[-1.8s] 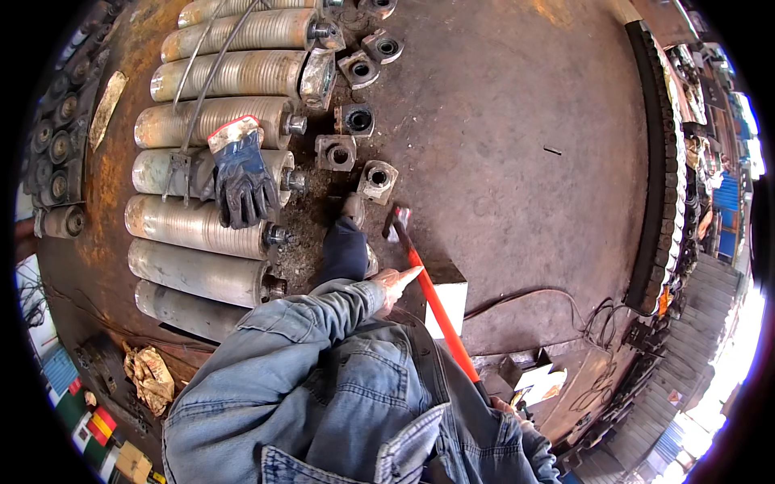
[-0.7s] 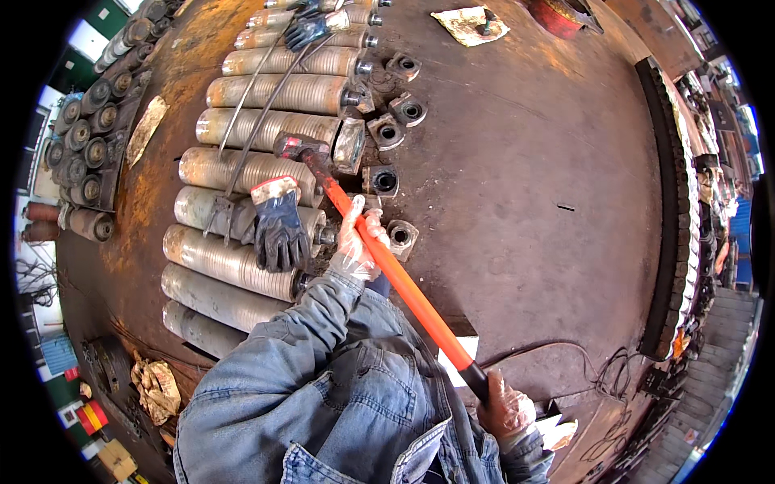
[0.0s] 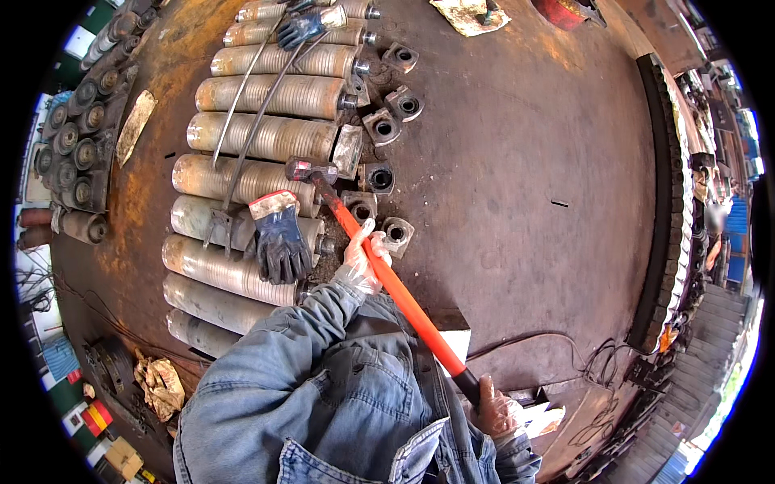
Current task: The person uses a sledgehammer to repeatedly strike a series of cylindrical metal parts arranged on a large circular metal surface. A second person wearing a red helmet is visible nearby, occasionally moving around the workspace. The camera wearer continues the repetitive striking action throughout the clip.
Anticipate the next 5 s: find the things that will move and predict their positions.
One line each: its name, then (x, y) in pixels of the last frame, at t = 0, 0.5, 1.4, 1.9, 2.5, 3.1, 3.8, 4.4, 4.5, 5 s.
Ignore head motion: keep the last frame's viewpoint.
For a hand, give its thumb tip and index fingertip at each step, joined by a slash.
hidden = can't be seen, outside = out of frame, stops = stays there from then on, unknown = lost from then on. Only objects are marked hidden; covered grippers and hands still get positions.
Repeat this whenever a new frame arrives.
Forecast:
orange-handled sledgehammer: (381, 269) (380, 260) (392, 276) (392, 268) (380, 259) (350, 269) (356, 268) (369, 261) (368, 262) (259, 270)
left hand: (367, 222)/(376, 235) (366, 214)/(375, 226) (384, 229)/(383, 242) (384, 226)/(386, 237) (373, 223)/(381, 227) (336, 230)/(337, 242) (345, 231)/(347, 245) (364, 227)/(364, 238) (362, 226)/(362, 238) (236, 235)/(240, 253)
right hand: (476, 407)/(487, 382) (477, 397)/(488, 372) (470, 395)/(485, 364) (474, 394)/(489, 364) (477, 397)/(489, 370) (466, 387)/(471, 370) (464, 399)/(474, 379) (453, 406)/(471, 389) (456, 405)/(472, 386) (426, 342)/(424, 320)

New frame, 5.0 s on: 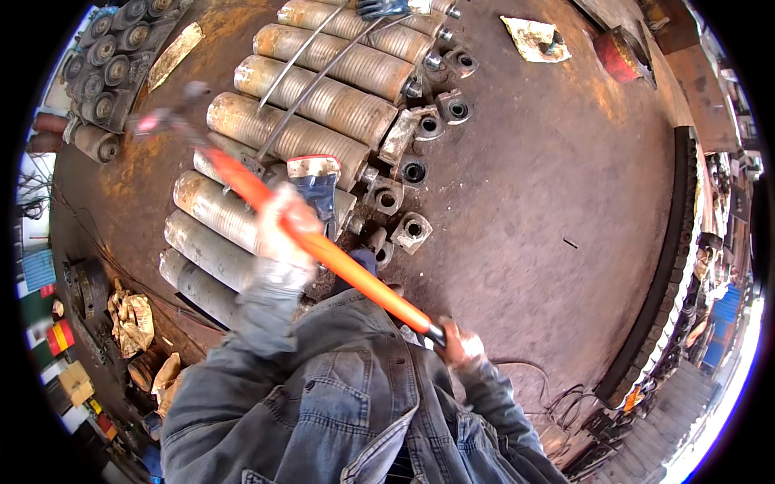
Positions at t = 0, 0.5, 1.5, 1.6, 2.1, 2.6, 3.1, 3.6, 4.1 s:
orange-handled sledgehammer: (297, 232) (424, 261) (420, 251) (421, 251) (352, 238) (359, 251) (464, 343) (404, 262) (407, 261)
left hand: (289, 188)/(286, 209) (427, 227)/(423, 238) (425, 218)/(424, 226) (426, 217)/(424, 226) (353, 205)/(349, 218) (360, 215)/(360, 228) (485, 333)/(475, 340) (414, 233)/(412, 240) (412, 228)/(410, 236)
right hand: (440, 345)/(444, 323) (481, 412)/(494, 408) (474, 404)/(484, 394) (474, 403)/(484, 395) (454, 363)/(460, 348) (476, 370)/(483, 361) (439, 467)/(455, 468) (447, 402)/(462, 397) (447, 406)/(463, 402)

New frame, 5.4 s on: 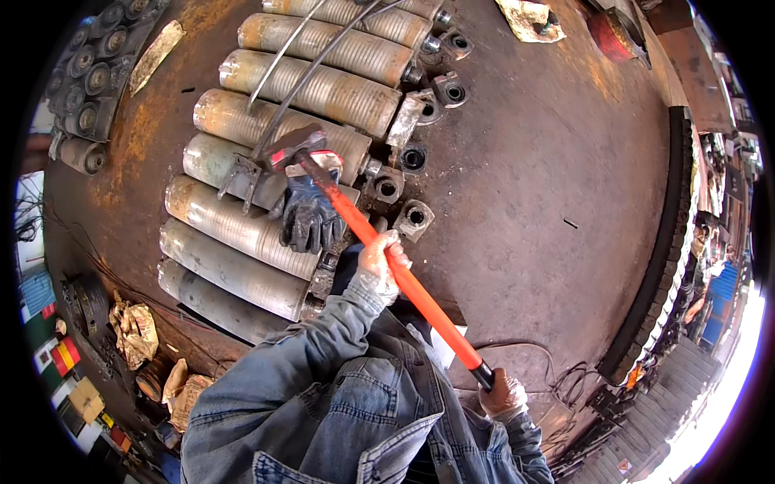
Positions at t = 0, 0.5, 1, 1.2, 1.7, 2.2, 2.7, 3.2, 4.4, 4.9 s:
orange-handled sledgehammer: (391, 264) (405, 254) (417, 255) (414, 254) (237, 230) (435, 285) (420, 274) (427, 261) (426, 264) (411, 277)
left hand: (391, 232)/(392, 239) (407, 221)/(407, 228) (422, 225)/(422, 236) (419, 228)/(418, 237) (150, 172)/(149, 184) (447, 256)/(444, 265) (426, 244)/(424, 254) (429, 228)/(427, 237) (425, 230)/(426, 243) (417, 253)/(416, 261)
right hand: (485, 385)/(494, 377) (459, 402)/(478, 388) (459, 401)/(474, 393) (468, 392)/(480, 383) (409, 284)/(410, 259) (474, 406)/(488, 401) (467, 406)/(478, 397) (469, 395)/(481, 389) (485, 389)/(497, 379) (473, 402)/(483, 395)

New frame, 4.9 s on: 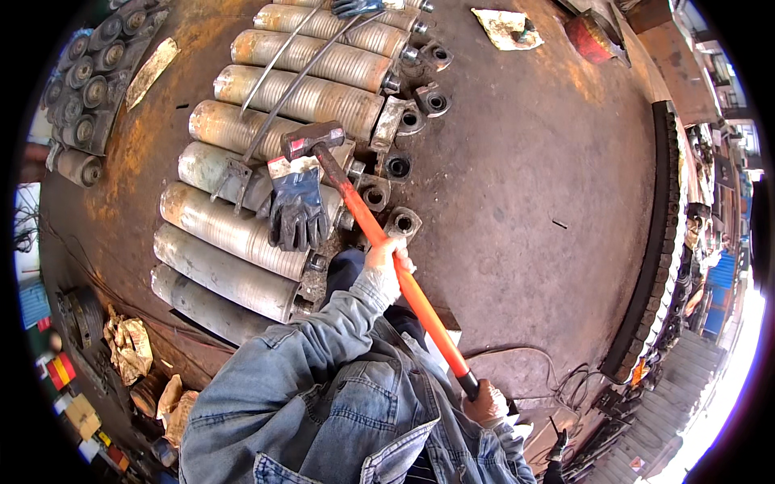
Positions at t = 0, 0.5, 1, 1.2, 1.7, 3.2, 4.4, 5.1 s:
orange-handled sledgehammer: (397, 266) (413, 253) (376, 239) (281, 207) (389, 243) (375, 238) (394, 262) (418, 248)
left hand: (401, 240)/(400, 248) (417, 219)/(412, 229) (383, 212)/(382, 224) (278, 166)/(275, 181) (384, 209)/(386, 217) (378, 210)/(376, 221) (399, 232)/(398, 236) (423, 223)/(416, 229)
right hand: (469, 397)/(479, 388) (464, 388)/(475, 382) (460, 359)/(467, 346) (415, 297)/(418, 277) (488, 350)/(495, 351) (454, 364)/(463, 355) (460, 401)/(474, 391) (468, 388)/(482, 382)

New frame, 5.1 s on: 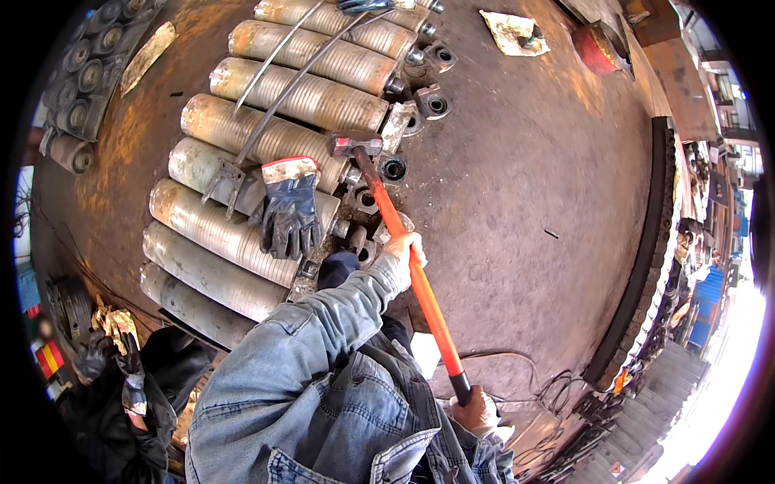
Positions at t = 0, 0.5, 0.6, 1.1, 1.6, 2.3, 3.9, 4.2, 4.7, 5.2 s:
orange-handled sledgehammer: (413, 265) (298, 233) (239, 212) (411, 268) (389, 268) (403, 266) (416, 260) (432, 258) (424, 264) (418, 263)
left hand: (420, 241)/(413, 246) (299, 203)/(298, 218) (219, 172)/(216, 189) (415, 234)/(414, 241) (395, 245)/(392, 251) (409, 243)/(403, 250) (425, 240)/(422, 245) (441, 234)/(439, 239) (436, 246)/(434, 249) (426, 242)/(424, 243)
right hand: (456, 402)/(469, 396) (424, 333)/(429, 313) (403, 301)/(405, 278) (469, 401)/(480, 395) (452, 408)/(464, 400) (456, 400)/(468, 389) (456, 398)/(467, 394) (464, 397)/(476, 392) stops

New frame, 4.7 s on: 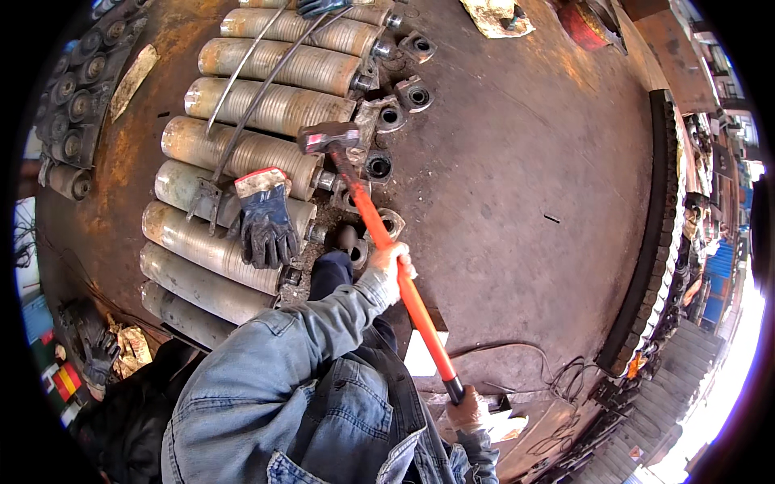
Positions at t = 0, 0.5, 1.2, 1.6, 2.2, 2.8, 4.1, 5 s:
orange-handled sledgehammer: (397, 266) (391, 265) (309, 250) (188, 236) (370, 288) (382, 268) (388, 278) (384, 269)
left hand: (406, 248)/(404, 250) (397, 244)/(395, 245) (307, 234)/(308, 244) (93, 194)/(93, 200) (373, 267)/(372, 273) (384, 243)/(381, 249) (393, 253)/(389, 262) (386, 243)/(385, 249)
right hand: (451, 398)/(461, 394) (453, 398)/(464, 391) (416, 362)/(423, 347) (339, 275)/(338, 253) (445, 413)/(458, 403) (429, 408)/(445, 400) (449, 409)/(462, 400) (447, 405)/(459, 397)

